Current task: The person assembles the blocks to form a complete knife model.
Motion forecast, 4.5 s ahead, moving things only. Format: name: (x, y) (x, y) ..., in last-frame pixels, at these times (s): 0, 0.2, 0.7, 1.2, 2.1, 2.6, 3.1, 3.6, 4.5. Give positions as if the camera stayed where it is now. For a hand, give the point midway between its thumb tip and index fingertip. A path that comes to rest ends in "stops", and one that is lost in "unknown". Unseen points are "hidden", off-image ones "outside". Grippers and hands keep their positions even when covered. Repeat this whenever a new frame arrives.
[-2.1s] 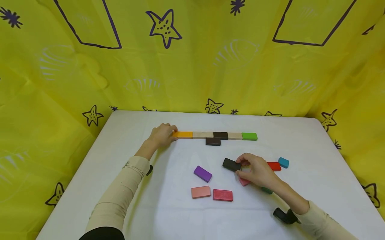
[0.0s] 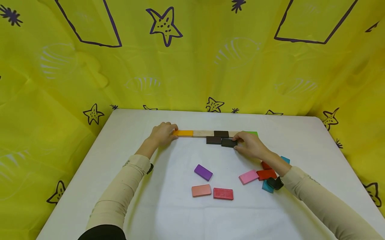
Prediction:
right hand: (237, 145) (237, 144) (233, 145) (231, 144) (232, 144) (232, 143) (229, 147) (219, 160) (209, 176)

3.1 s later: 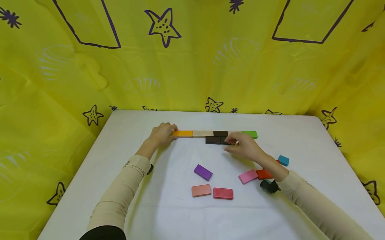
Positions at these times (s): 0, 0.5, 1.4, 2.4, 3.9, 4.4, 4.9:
purple rectangular block: (203, 173) (203, 173) (203, 172) (205, 168) (214, 148) stops
right hand: (229, 147) (219, 160) (209, 176) (214, 170) (222, 149) stops

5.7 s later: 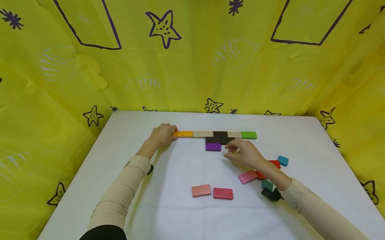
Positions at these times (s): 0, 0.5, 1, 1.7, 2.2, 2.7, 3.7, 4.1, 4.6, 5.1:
pink rectangular block: (248, 177) (248, 177) (248, 177) (248, 177) (247, 175) (241, 164) (230, 151) (229, 149) stops
right hand: (228, 154) (235, 164) (245, 173) (254, 178) (253, 177) (248, 166) (237, 153) (235, 151) stops

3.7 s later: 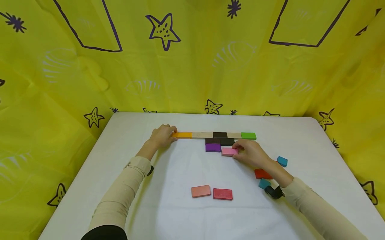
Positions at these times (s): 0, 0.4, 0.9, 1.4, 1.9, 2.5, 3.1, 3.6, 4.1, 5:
crimson rectangular block: (223, 194) (223, 194) (223, 194) (223, 194) (223, 194) (223, 194) (223, 194) (223, 194) (223, 193) (219, 168)
right hand: (236, 153) (234, 152) (234, 151) (233, 150) (233, 154) (233, 174) (232, 192) (231, 197) (231, 195) (227, 171)

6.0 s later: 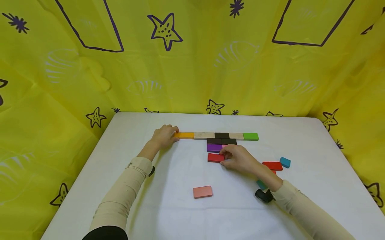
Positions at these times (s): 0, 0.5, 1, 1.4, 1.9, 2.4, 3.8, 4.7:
salmon rectangular block: (203, 192) (203, 192) (203, 192) (203, 192) (203, 192) (203, 192) (205, 191) (221, 177)
right hand: (223, 161) (223, 161) (223, 160) (222, 158) (217, 166) (211, 185) (214, 191) (229, 179)

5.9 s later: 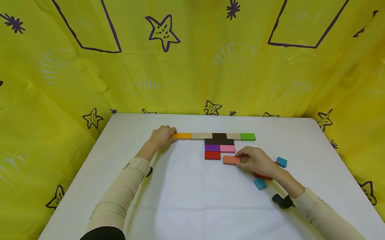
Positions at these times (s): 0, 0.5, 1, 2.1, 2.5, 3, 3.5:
right hand: (240, 162) (238, 160) (235, 160) (247, 163) (255, 167) (265, 171) (271, 175)

